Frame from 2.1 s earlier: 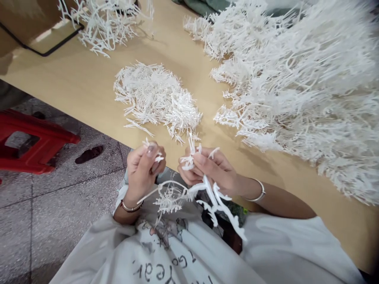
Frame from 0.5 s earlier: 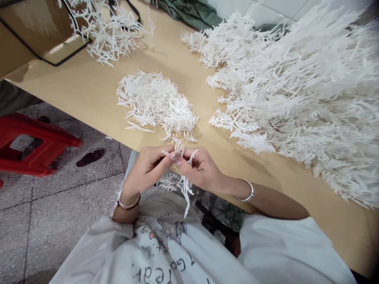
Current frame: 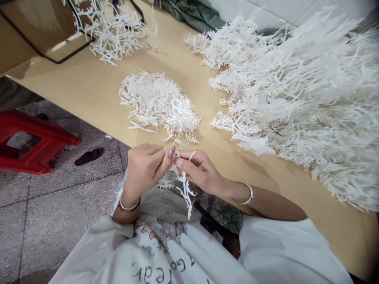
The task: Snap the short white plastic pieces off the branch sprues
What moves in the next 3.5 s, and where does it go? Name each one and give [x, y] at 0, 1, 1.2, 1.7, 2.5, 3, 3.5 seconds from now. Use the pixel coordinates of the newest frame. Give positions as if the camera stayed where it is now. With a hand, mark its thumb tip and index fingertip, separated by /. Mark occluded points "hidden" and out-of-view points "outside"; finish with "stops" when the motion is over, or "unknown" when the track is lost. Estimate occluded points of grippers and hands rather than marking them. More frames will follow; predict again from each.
white plastic branch sprue: [181, 174] [187, 168] [186, 168] [187, 178] [195, 152] [205, 157] [184, 196]
left hand: [172, 153]/[158, 170] [169, 131]/[166, 140] [183, 152]/[176, 158] [183, 151]/[171, 166] [173, 121]/[168, 118] [181, 163]/[192, 158] [196, 195]/[197, 206]
right hand: [171, 163]/[189, 172] [187, 139]/[195, 155] [183, 145]/[195, 160] [188, 166]/[199, 178] [206, 119]/[205, 140] [209, 111]/[204, 136] [204, 123]/[177, 147]

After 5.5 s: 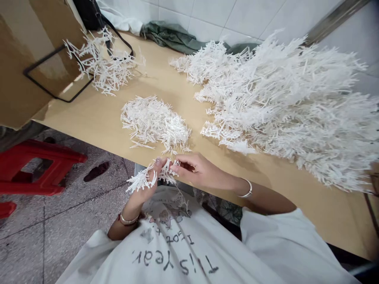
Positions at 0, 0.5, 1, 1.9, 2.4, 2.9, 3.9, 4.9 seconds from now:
left hand: [162, 166]/[167, 159] [165, 165]/[166, 157] [167, 164]/[167, 171] [171, 159]/[168, 172] [172, 162]/[169, 172] unknown
right hand: [171, 170]/[178, 175] [172, 161]/[174, 172] [176, 160]/[189, 171] [182, 145]/[189, 156] [177, 142]/[183, 139] [176, 165]/[186, 178] [173, 164]/[181, 162] [178, 166]/[187, 170]

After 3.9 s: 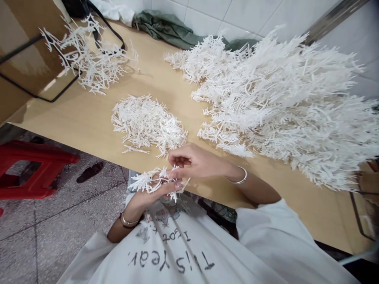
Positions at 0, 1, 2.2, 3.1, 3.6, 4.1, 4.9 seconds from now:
white plastic branch sprue: [158, 181] [154, 179] [152, 180] [160, 181] [157, 176] [162, 169] [163, 182]
left hand: [179, 182]/[173, 187] [165, 177]/[159, 182] [165, 181]/[160, 187] [177, 173]/[177, 187] unknown
right hand: [168, 174]/[177, 170] [174, 178]/[184, 181] [168, 182]/[182, 187] [174, 137]/[183, 130] [163, 192]/[168, 173] [170, 169]/[180, 176] [175, 199]/[188, 202]

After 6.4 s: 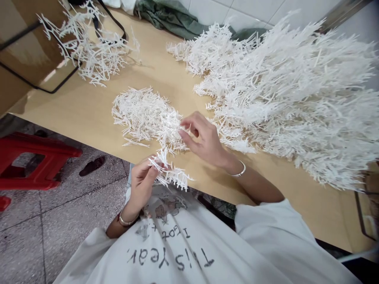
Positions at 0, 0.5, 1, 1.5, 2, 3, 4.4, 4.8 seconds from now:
white plastic branch sprue: [169, 170] [166, 164] [170, 183] [157, 189] [154, 195] hidden [160, 168] [163, 169]
short white plastic pieces: hidden hidden hidden hidden [176, 178] [183, 164] hidden hidden
left hand: [157, 165]/[163, 174] [166, 165]/[165, 172] [165, 173]/[170, 185] [163, 172]/[151, 187] [152, 180]/[148, 191] unknown
right hand: [180, 135]/[181, 132] [161, 169]/[166, 161] [162, 173]/[172, 177] [165, 172]/[184, 180] [173, 169]/[187, 181] [181, 154]/[193, 168] [169, 169]/[178, 166] [165, 164]/[178, 166]

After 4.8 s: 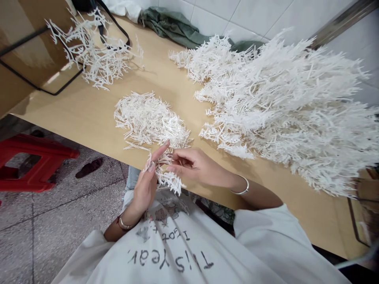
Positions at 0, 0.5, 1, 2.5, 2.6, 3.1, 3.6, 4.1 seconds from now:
white plastic branch sprue: [166, 174] [171, 180] [160, 192] [162, 187] [161, 188] [161, 186] [165, 186] [170, 185]
left hand: [152, 163]/[164, 147] [164, 167]/[162, 161] [167, 171]/[160, 182] [161, 159]/[160, 174] [161, 159]/[160, 173] [160, 158]/[161, 170] [157, 158]/[163, 172] [164, 165]/[165, 174]
right hand: [168, 169]/[180, 171] [170, 163]/[180, 172] [166, 171]/[178, 178] [178, 139]/[181, 144] [175, 140]/[184, 146] [167, 182]/[160, 170] [166, 177]/[164, 174] [171, 170]/[171, 168]

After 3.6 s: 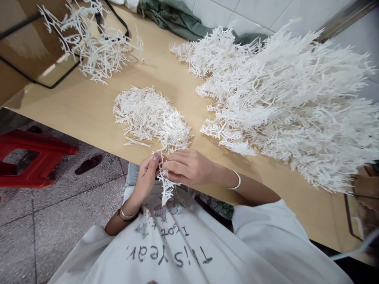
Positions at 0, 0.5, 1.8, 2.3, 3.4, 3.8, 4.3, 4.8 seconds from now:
white plastic branch sprue: [166, 182] [170, 181] [164, 186] [166, 188] [169, 173] [170, 173] [165, 184] [161, 175]
short white plastic pieces: hidden hidden [176, 169] [182, 158] [183, 128] hidden hidden hidden
left hand: [158, 154]/[163, 168] [165, 161]/[165, 170] [170, 163]/[164, 175] [168, 161]/[164, 177] [163, 152]/[160, 161] [163, 153]/[161, 161] [147, 165]/[156, 171] [168, 170]/[165, 179]
right hand: [167, 173]/[165, 170] [172, 166]/[172, 164] [178, 160]/[188, 175] [184, 151]/[192, 166] [179, 130]/[182, 127] [176, 145]/[195, 156] [165, 180]/[177, 185] [170, 167]/[179, 174]

